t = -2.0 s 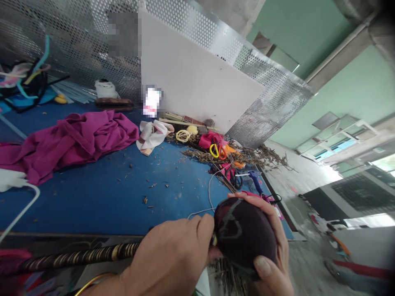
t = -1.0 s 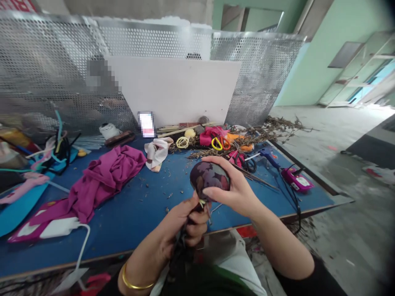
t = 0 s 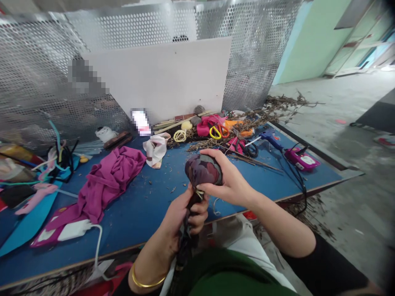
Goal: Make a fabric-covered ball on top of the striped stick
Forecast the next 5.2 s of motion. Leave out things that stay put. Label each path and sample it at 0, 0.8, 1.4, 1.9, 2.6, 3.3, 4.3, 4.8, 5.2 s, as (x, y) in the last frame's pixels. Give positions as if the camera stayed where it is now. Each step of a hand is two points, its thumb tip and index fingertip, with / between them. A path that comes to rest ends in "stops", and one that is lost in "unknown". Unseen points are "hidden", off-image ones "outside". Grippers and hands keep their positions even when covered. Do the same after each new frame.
striped stick with camouflage fabric ball: (203, 170) (201, 171) (202, 173) (202, 175) (195, 171) (208, 181) (210, 174) (214, 176) (214, 175)
thin white string: (215, 206) (215, 206) (215, 206) (215, 206) (223, 180) (220, 184) (224, 189) (225, 199) (226, 202)
left hand: (198, 181)/(204, 199) (203, 189)/(203, 202) (200, 189)/(203, 201) (201, 192)/(203, 204) (195, 189)/(199, 194) (201, 196)/(203, 204) (210, 191)/(211, 199) (211, 198)/(213, 197) (214, 196)/(214, 196)
right hand: (200, 186)/(200, 154) (198, 183)/(198, 156) (202, 180)/(199, 159) (200, 183)/(199, 160) (215, 195)/(219, 210) (228, 194)/(232, 213) (240, 201)/(233, 217) (238, 188)/(243, 207) (241, 195)/(246, 216)

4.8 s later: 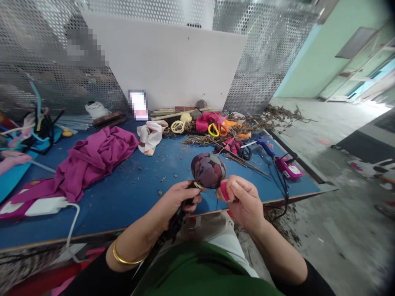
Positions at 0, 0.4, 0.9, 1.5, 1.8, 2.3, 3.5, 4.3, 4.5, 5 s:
striped stick with camouflage fabric ball: (208, 170) (208, 170) (209, 171) (216, 172) (194, 159) (200, 165) (187, 160) (201, 163) stops
thin white string: (218, 192) (218, 195) (226, 181) (218, 174) (215, 171) (218, 172) (211, 178) (226, 147) stops
left hand: (203, 190)/(204, 191) (205, 190)/(205, 190) (205, 187)/(202, 190) (209, 194)/(209, 196) (194, 172)/(192, 181) (202, 176)/(195, 185) (182, 175)/(187, 183) (196, 179)/(194, 188) (196, 179)/(193, 188) (194, 180)/(198, 190)
right hand: (231, 184)/(233, 202) (234, 190)/(234, 211) (235, 170)/(233, 185) unknown

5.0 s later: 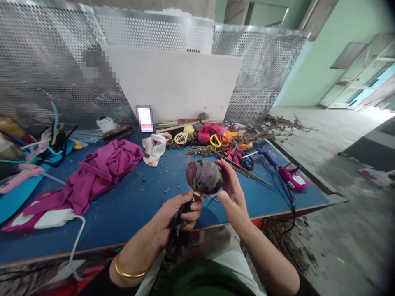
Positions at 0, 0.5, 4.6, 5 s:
right hand: (217, 190)/(222, 161) (207, 205)/(202, 202) (213, 185)/(217, 180) (207, 187)/(218, 178)

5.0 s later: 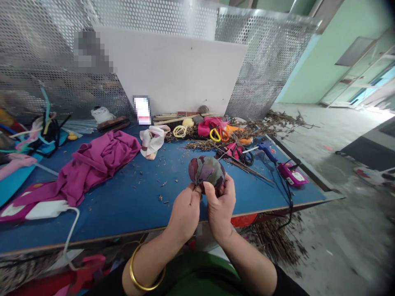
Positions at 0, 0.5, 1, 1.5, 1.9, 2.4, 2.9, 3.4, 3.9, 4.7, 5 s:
striped stick with camouflage fabric ball: (207, 173) (208, 173) (207, 173) (205, 172) (208, 176) (235, 206) (219, 186) (216, 184) (212, 181) (216, 184) (206, 177)
thin white string: hidden hidden hidden (210, 198) (226, 194) (216, 184) (227, 162) (226, 202) (218, 201) (222, 192) (223, 189)
left hand: (201, 185)/(207, 189) (202, 187)/(204, 198) unknown
right hand: (205, 181)/(217, 173) (204, 185)/(221, 173) (206, 190)/(223, 172) (216, 187)/(221, 173) (246, 189)/(237, 195) (210, 153)/(212, 161) (231, 177)/(224, 185) (250, 187)/(255, 201) (248, 195)/(246, 214) unknown

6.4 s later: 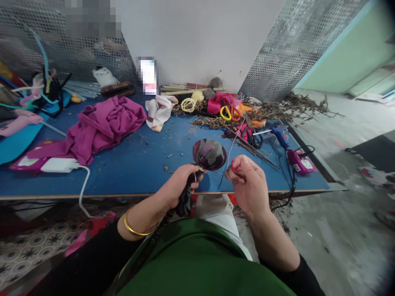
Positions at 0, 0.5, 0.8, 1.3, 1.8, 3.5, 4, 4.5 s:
striped stick with camouflage fabric ball: (209, 155) (209, 156) (209, 158) (224, 177) (218, 157) (217, 159) (203, 142) (204, 147)
thin white string: (226, 167) (228, 166) (230, 164) (212, 166) (233, 140) (235, 137) (226, 146) (227, 151)
left hand: (202, 168)/(206, 174) (206, 168)/(205, 175) (203, 172)/(203, 178) (210, 185)/(208, 194) (209, 169)/(209, 176) (210, 178)/(206, 180) (203, 156)/(199, 165) (204, 158)/(200, 166)
right hand: (242, 157)/(237, 170) (242, 161)/(238, 176) (247, 164)/(239, 176) (210, 140)/(214, 151) (232, 157)/(239, 168) (211, 154)/(215, 158) (240, 155)/(232, 172) (228, 160)/(227, 182)

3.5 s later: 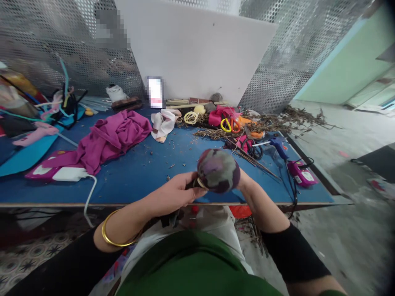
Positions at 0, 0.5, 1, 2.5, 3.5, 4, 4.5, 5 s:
striped stick with camouflage fabric ball: (218, 170) (205, 154) (205, 158) (213, 155) (222, 167) (229, 176) (226, 180) (220, 179)
thin white string: (235, 149) (226, 158) (227, 164) hidden hidden hidden hidden hidden
left hand: (211, 189)/(207, 191) (205, 168)/(201, 176) (206, 169)/(202, 177) (212, 170)/(205, 176) (195, 178)/(199, 180) (192, 184)/(206, 174) (196, 185)/(206, 177) (196, 184)/(206, 177)
right hand: (213, 165)/(216, 169) (239, 167)/(231, 184) (227, 172)/(227, 193) (209, 164)/(223, 143) (249, 212)/(235, 137) (224, 184)/(226, 155) (226, 164)/(222, 163) (217, 163)/(215, 159)

